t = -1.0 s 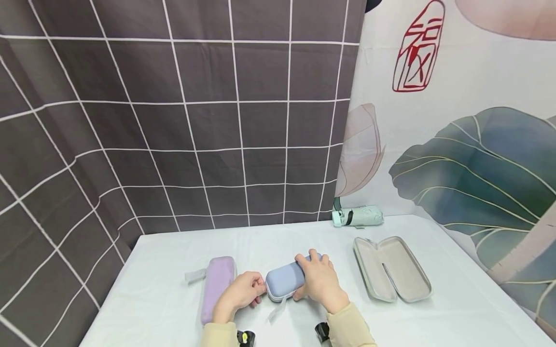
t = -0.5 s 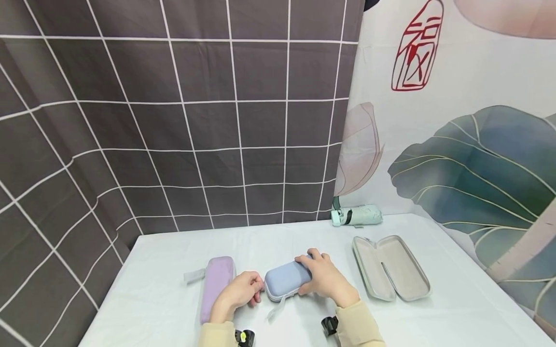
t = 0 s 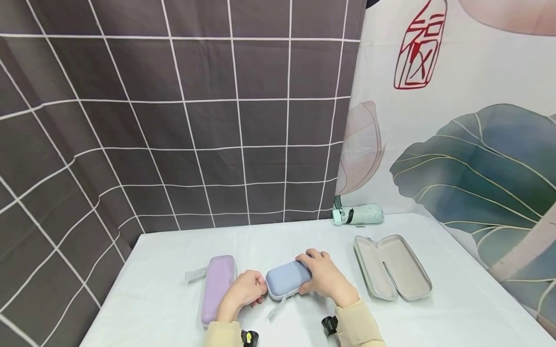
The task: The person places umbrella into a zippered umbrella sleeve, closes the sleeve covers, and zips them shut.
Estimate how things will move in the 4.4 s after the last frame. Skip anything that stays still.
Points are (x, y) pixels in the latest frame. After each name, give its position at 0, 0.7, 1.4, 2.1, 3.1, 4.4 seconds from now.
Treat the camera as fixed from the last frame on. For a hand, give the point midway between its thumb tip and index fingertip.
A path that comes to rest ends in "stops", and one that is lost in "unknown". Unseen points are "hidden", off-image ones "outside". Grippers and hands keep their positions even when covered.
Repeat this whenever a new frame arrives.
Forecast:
left hand: (268, 292) (267, 289) (266, 286) (268, 289) (266, 279) (268, 277)

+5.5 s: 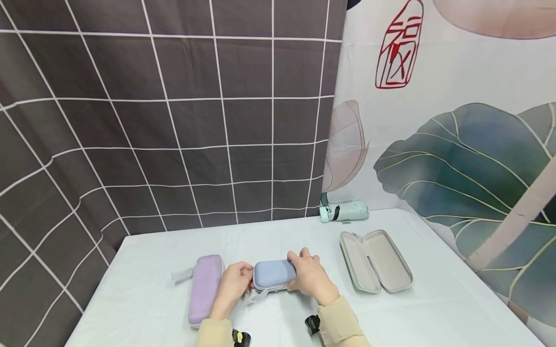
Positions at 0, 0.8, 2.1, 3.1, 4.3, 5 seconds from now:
right hand: (291, 279) (290, 278) (290, 281) (289, 278) (279, 275) (280, 274)

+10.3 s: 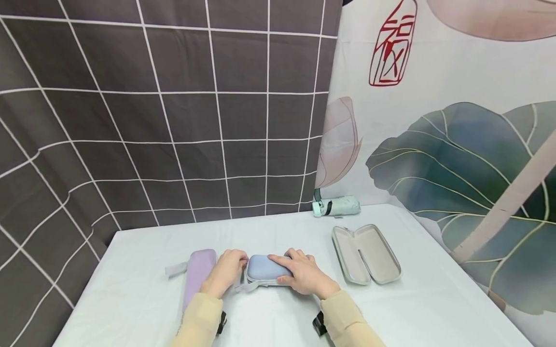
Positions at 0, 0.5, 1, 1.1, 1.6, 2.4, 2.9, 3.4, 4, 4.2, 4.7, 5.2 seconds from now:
left hand: (250, 263) (252, 260) (249, 262) (250, 261) (248, 265) (262, 257) (247, 269) (244, 276) (245, 278) (245, 278) (247, 268) (248, 266)

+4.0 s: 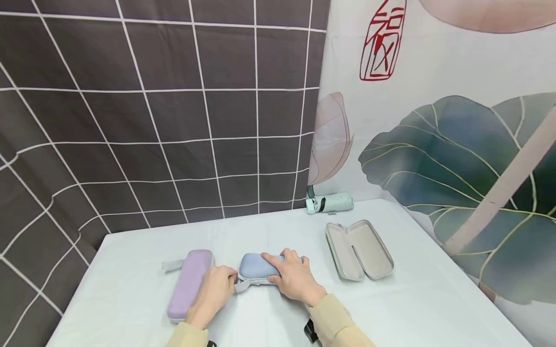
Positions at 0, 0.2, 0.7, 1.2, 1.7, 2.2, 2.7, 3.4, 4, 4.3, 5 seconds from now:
left hand: (238, 279) (238, 278) (240, 268) (241, 266) (242, 264) (243, 262) (243, 261) (242, 263) (247, 264) (248, 262) (250, 261)
right hand: (268, 269) (268, 269) (268, 270) (270, 265) (270, 266) (264, 263) (264, 263) (265, 260) (266, 258) (267, 257) (270, 261)

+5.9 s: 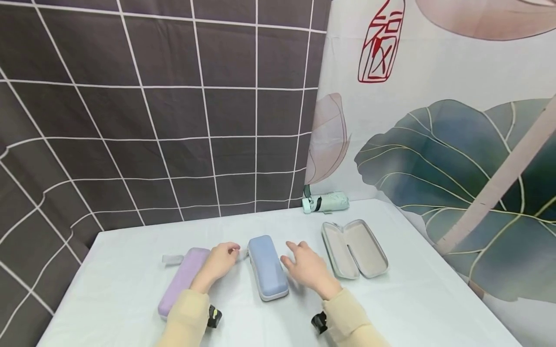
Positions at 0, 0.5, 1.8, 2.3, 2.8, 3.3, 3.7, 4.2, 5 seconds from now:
mint green folded umbrella: (326, 202) (326, 202) (326, 202) (324, 204) (326, 212) (332, 207) (345, 205) (360, 239) (363, 248)
left hand: (241, 250) (262, 238) (338, 249) (334, 251) stops
right hand: (288, 251) (321, 233) (331, 203) (333, 209) (332, 214) (340, 207) (351, 209) (368, 239) (369, 246)

